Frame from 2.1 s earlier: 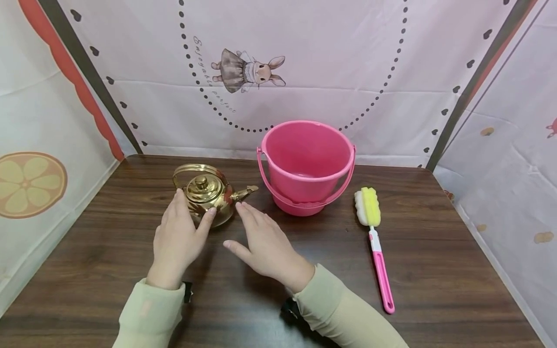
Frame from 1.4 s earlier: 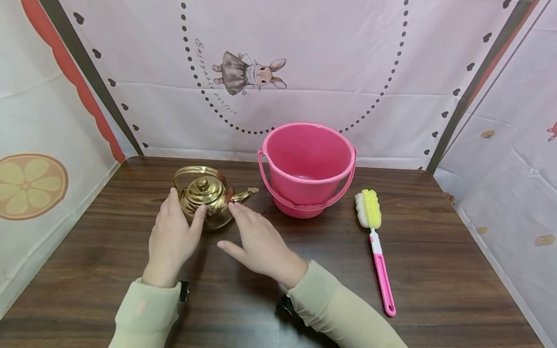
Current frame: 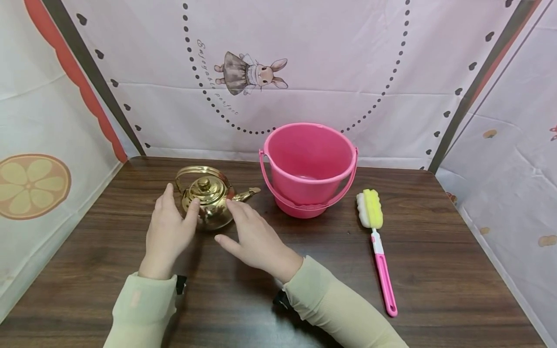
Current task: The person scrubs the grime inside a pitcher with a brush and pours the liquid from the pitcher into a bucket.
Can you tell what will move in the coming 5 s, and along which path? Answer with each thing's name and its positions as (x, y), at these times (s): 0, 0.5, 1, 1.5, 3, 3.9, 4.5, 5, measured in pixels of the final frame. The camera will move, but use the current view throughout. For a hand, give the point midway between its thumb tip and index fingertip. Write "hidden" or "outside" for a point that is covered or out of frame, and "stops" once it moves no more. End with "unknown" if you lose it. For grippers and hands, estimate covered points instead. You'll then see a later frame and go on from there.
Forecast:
left hand: (172, 189) (170, 188) (167, 184) (170, 177) (169, 172) stops
right hand: (212, 217) (209, 215) (207, 212) (204, 207) (201, 197) (197, 195) (195, 191) (193, 190)

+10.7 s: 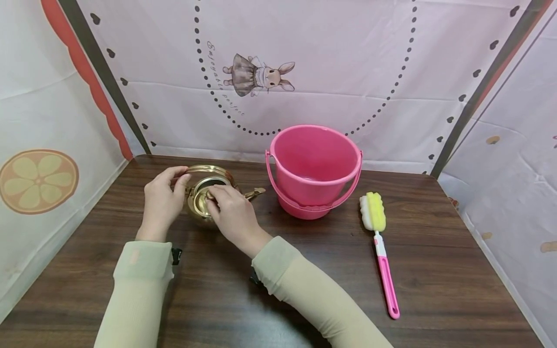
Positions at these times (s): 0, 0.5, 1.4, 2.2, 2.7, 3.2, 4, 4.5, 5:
gold teapot lid: (209, 200) (209, 203) (213, 206) (222, 208) (225, 210) (231, 212) (239, 214) (243, 216) (247, 218)
right hand: (199, 193) (200, 196) (206, 199) (213, 200) (218, 201) (222, 204) (229, 207) (233, 209) (237, 211)

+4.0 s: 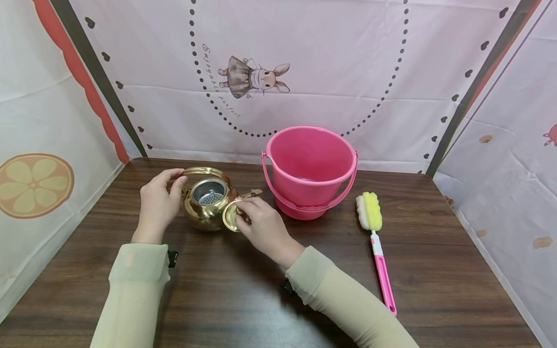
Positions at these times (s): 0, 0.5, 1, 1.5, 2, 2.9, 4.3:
gold teapot lid: (236, 216) (239, 217) (244, 219) (247, 220) (250, 222) (261, 225) (273, 229)
right hand: (226, 209) (230, 210) (234, 212) (238, 213) (241, 215) (251, 218) (264, 222)

